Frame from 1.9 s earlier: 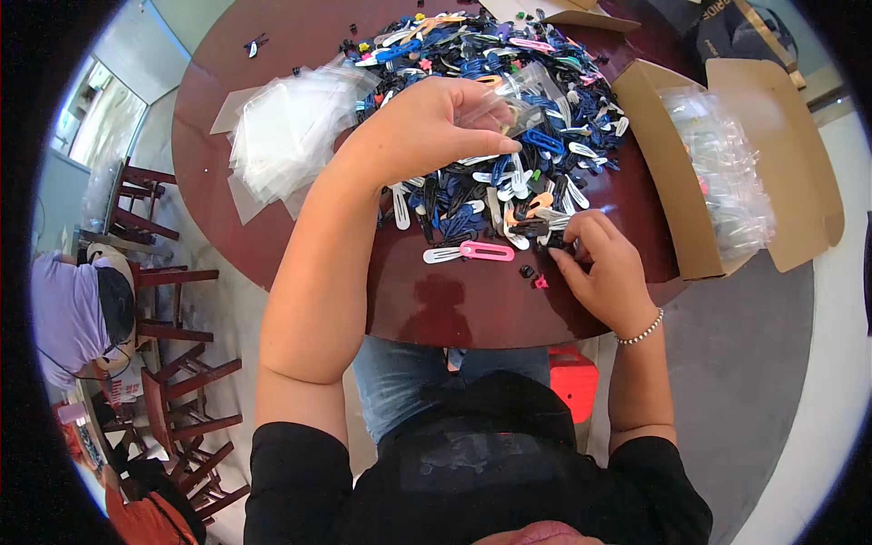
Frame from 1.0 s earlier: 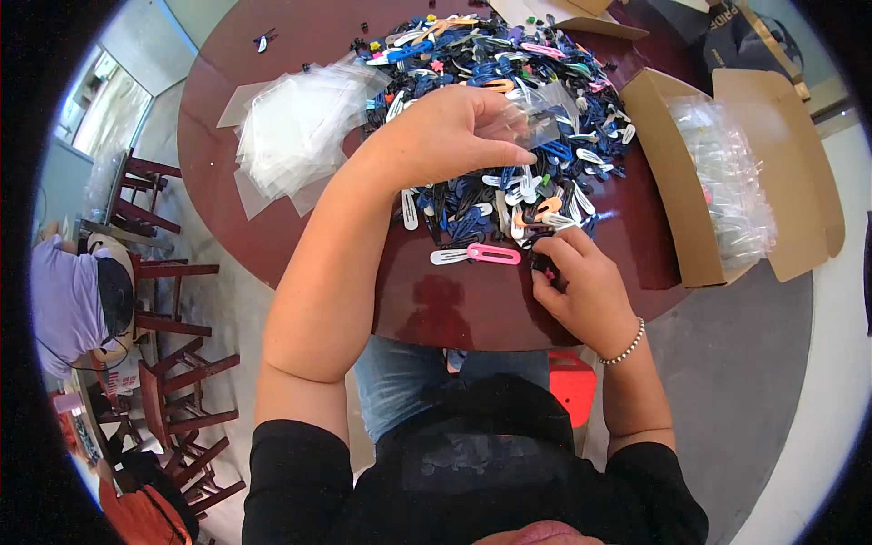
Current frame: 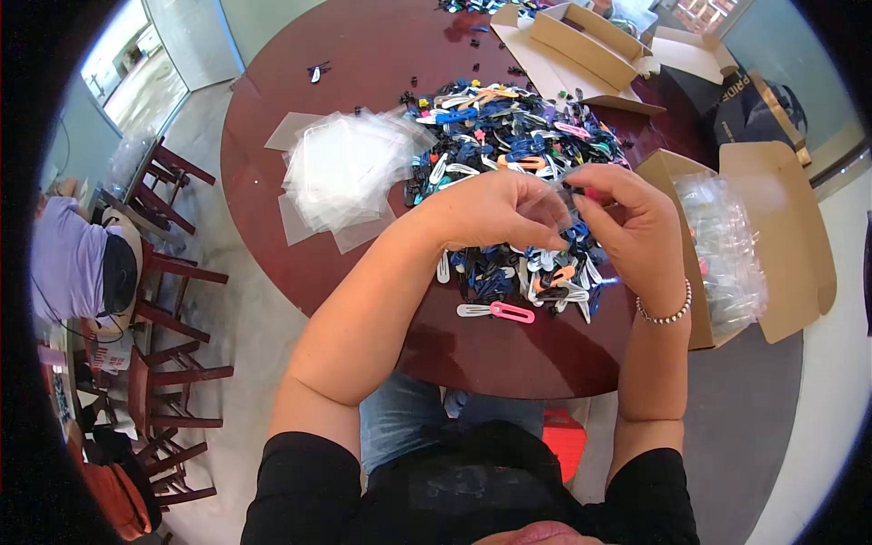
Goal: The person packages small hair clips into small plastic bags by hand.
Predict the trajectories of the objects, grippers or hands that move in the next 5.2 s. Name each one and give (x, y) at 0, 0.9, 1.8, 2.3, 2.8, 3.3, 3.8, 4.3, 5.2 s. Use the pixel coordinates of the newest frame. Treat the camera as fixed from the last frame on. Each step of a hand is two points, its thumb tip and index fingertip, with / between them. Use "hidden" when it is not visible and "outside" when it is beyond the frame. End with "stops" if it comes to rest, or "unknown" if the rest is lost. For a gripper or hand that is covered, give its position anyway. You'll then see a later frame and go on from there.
small clear plastic bag: (556, 202) (556, 195) (533, 138) (545, 158) (565, 171) (580, 193) (695, 151) (693, 193) hidden
tiny black and pink claw clips: (583, 192) (564, 196) hidden hidden hidden hidden hidden hidden hidden
tiny black claw clip: hidden hidden hidden (585, 243) (633, 167) hidden hidden hidden hidden
left hand: (557, 247)/(565, 224) (562, 245)/(563, 226) (554, 180)/(558, 168) (559, 199)/(558, 186) (559, 218)/(561, 199) (562, 246)/(581, 218) (556, 203)/(555, 192) (556, 191)/(557, 182) (563, 189)/(537, 192)
right hand: (582, 203)/(574, 177) (581, 198)/(578, 179) (598, 231)/(598, 220) (596, 251)/(593, 240) (639, 177)/(640, 168) (589, 196)/(607, 149) (722, 147)/(720, 155) (712, 169)/(722, 165) (381, 246)/(365, 225)

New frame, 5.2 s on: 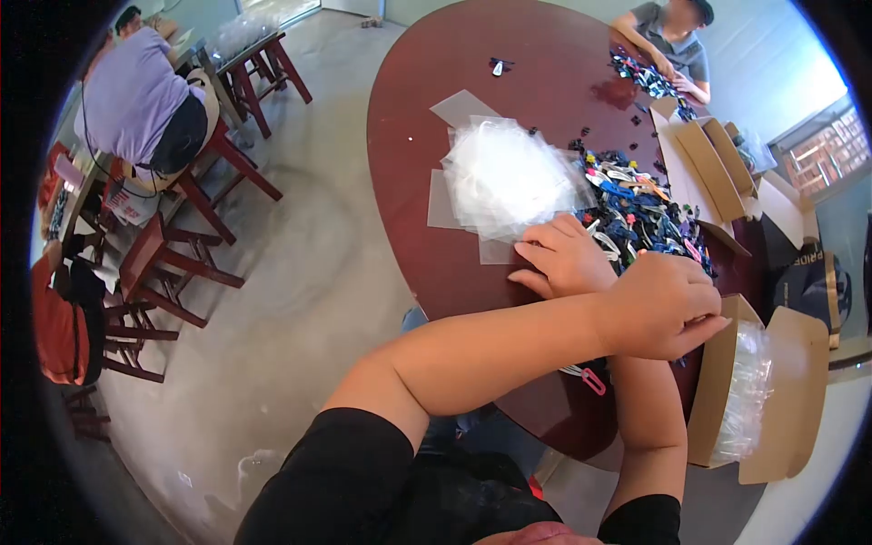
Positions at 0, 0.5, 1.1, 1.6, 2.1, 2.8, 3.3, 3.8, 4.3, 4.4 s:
small clear plastic bag: hidden (526, 241) (694, 253) (684, 257) (683, 299) (676, 323) (686, 326) (683, 281) (681, 264) (682, 266)
left hand: (715, 325)/(699, 318) (713, 333)/(695, 326) (685, 219)/(664, 166) (686, 263)/(684, 273) (661, 314)/(653, 315) (651, 336)/(662, 327) (652, 366)/(673, 352) (663, 315)/(669, 300) (670, 308)/(670, 289) (668, 307)/(670, 287)
right hand: (522, 277)/(521, 251) (543, 256)/(539, 250) (712, 287)/(714, 285) (675, 301)/(684, 286) (693, 319)/(709, 305) (667, 345)/(673, 333) (671, 348)/(674, 342) (697, 342)/(708, 332) (610, 368)/(610, 360) (619, 365)/(620, 358)

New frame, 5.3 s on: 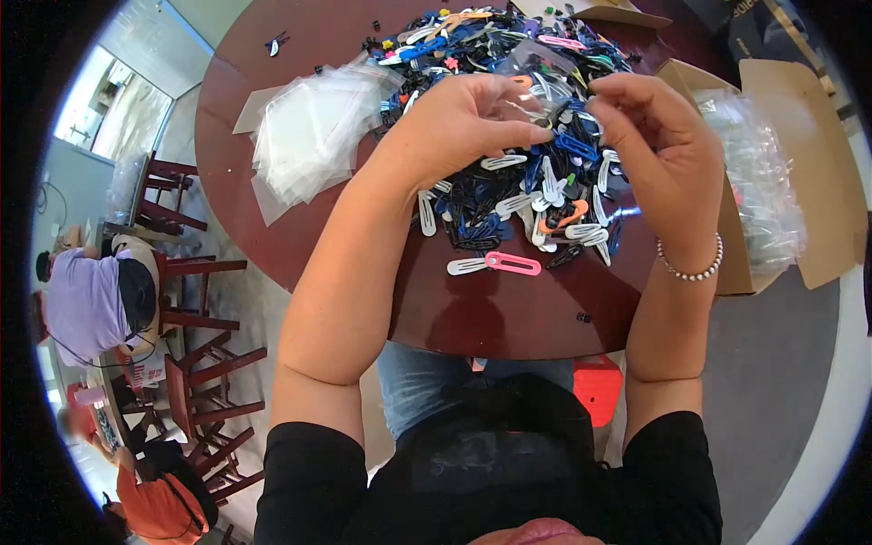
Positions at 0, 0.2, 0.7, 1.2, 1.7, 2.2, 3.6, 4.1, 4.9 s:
small clear plastic bag: (534, 79) (532, 73) (474, 32) (449, 21) (469, 36) (483, 49) (465, 39) (467, 38) (498, 60)
bright pink snap clip: (512, 263) (512, 263) (512, 263) (501, 240) stops
left hand: (542, 133)/(543, 110) (542, 130)/(539, 112) (511, 73)/(501, 65) (488, 56)/(477, 51) (500, 72)/(486, 68) (509, 85)/(502, 82) (494, 68)/(483, 65) (495, 69)/(487, 66) (521, 97)/(509, 90)
right hand: (603, 111)/(602, 91) (584, 240)/(590, 204) (546, 277)/(548, 261) (560, 105)/(568, 84) (589, 44)/(610, 47) (589, 33)/(574, 33) (585, 51)/(555, 56) (513, 165)/(495, 133) (602, 107)/(597, 87)

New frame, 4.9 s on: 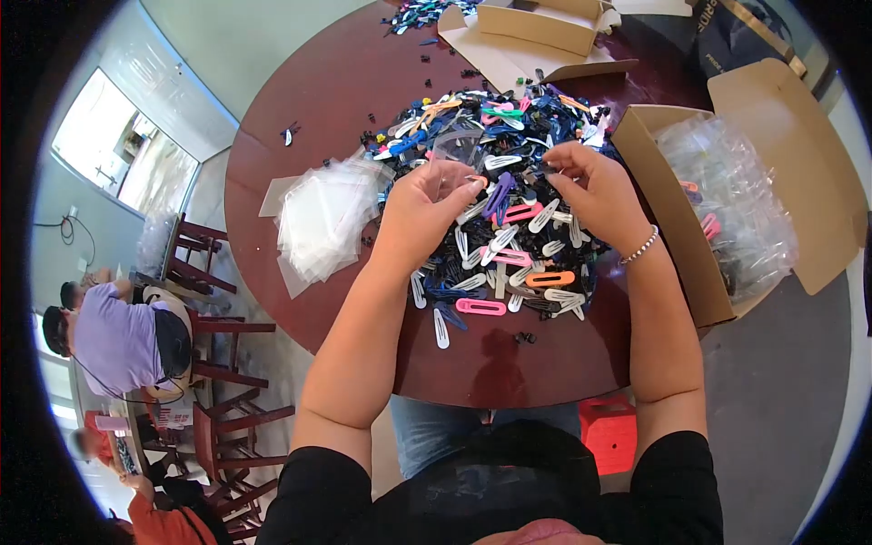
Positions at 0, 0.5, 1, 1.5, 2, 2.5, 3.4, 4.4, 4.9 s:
small clear plastic bag: (458, 155) (461, 159) (472, 174) (475, 174) (490, 200) (497, 210) (452, 149) (461, 155) (494, 190)
few tiny black claw clips: (550, 169) (551, 164) (534, 185) (556, 170) (521, 191) hidden hidden hidden hidden
bright pink snap clip: (481, 307) (481, 307) (481, 307) (481, 307) (481, 307) (481, 307) (481, 307) (473, 314) (524, 188)
bright pink snap clip: (522, 213) (522, 213) (522, 213) (522, 213) (522, 213) (522, 211) (523, 209) (478, 308) (532, 181)
left hand: (478, 186)/(472, 178) (479, 190)/(475, 179) (490, 201)/(484, 182) (491, 205)/(486, 185) (514, 225)/(507, 204) (522, 239)/(514, 213) (474, 185)/(470, 170) (481, 192)/(475, 179) (505, 235)/(507, 200)
right hand: (553, 178)/(548, 160) (562, 166)/(549, 157) (545, 197)/(534, 177) (557, 184)/(551, 167) (535, 202)/(521, 182) (519, 216)/(518, 197) (524, 215)/(527, 205) (487, 303)/(483, 298) (540, 195)/(541, 183)

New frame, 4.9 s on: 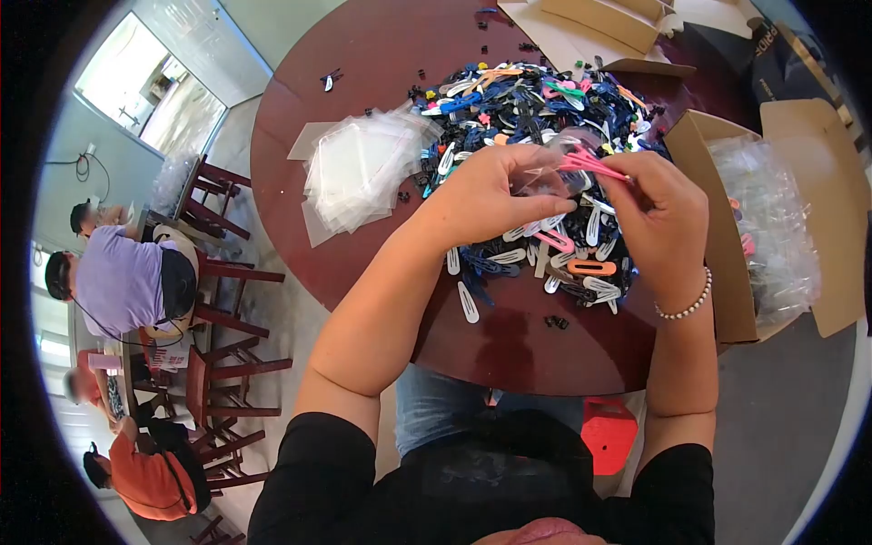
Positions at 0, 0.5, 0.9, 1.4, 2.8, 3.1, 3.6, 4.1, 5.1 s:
small clear plastic bag: (556, 163) (569, 201) (567, 166) (679, 124) hidden hidden hidden hidden hidden
small clear plastic bag: hidden hidden hidden hidden hidden (406, 140) (512, 129) (569, 167) (568, 162)
bright pink snap clip: (591, 166) (559, 209) (553, 191) (670, 141) hidden hidden hidden hidden hidden
bright pink snap clip: (594, 162) (563, 205) (557, 188) (675, 139) hidden hidden hidden hidden hidden
left hand: (561, 212)/(567, 177) (567, 243)/(585, 206) (562, 196)/(595, 170) (561, 178)/(566, 170) (538, 172)/(512, 174) (525, 156)/(504, 164) (466, 99)/(452, 96) (550, 171)/(557, 155) (546, 171)/(545, 174)
right hand: (608, 176)/(612, 164) (582, 218)/(577, 201) (611, 168)/(619, 126) (705, 120)/(701, 124) (442, 157)/(420, 145) (436, 137)/(430, 134) (543, 107)/(530, 96) (611, 144)/(607, 129) (591, 153)/(583, 124)

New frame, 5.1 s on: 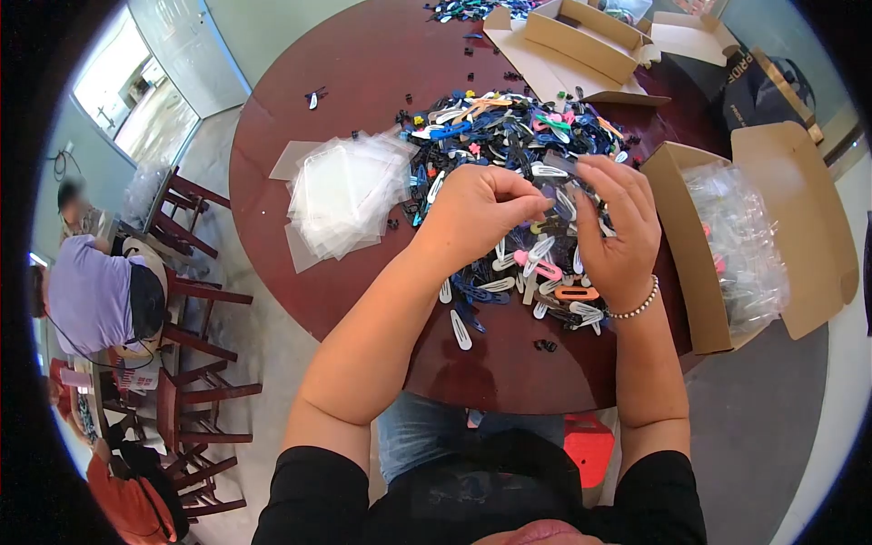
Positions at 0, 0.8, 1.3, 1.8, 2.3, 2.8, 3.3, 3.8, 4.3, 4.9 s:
small clear plastic bag: (565, 198) (568, 208) (566, 206) (587, 213) (579, 236) (576, 225) (530, 163) (525, 157) (550, 189) (525, 158)
light pink snap clip: (540, 266) (540, 266) (540, 266) (540, 266) (540, 266) (540, 266) (540, 266) (545, 231) (559, 200) (523, 172)
left hand: (543, 205)/(540, 207) (555, 239)/(553, 238) (552, 230)/(549, 227) (557, 253)/(563, 247) (548, 292)/(573, 259) (545, 289)/(565, 267) (539, 209)/(537, 197) (538, 202)/(536, 193) (552, 235)/(550, 219) (540, 197)/(537, 182)
right hand: (589, 190)/(585, 165) (587, 197)/(585, 189) (575, 214)/(583, 198) (558, 242)/(558, 227) (555, 266)/(549, 257) (550, 271)/(541, 252) (561, 276)/(573, 266) (565, 240)/(569, 236) (591, 207)/(588, 190) (570, 296)/(579, 289)

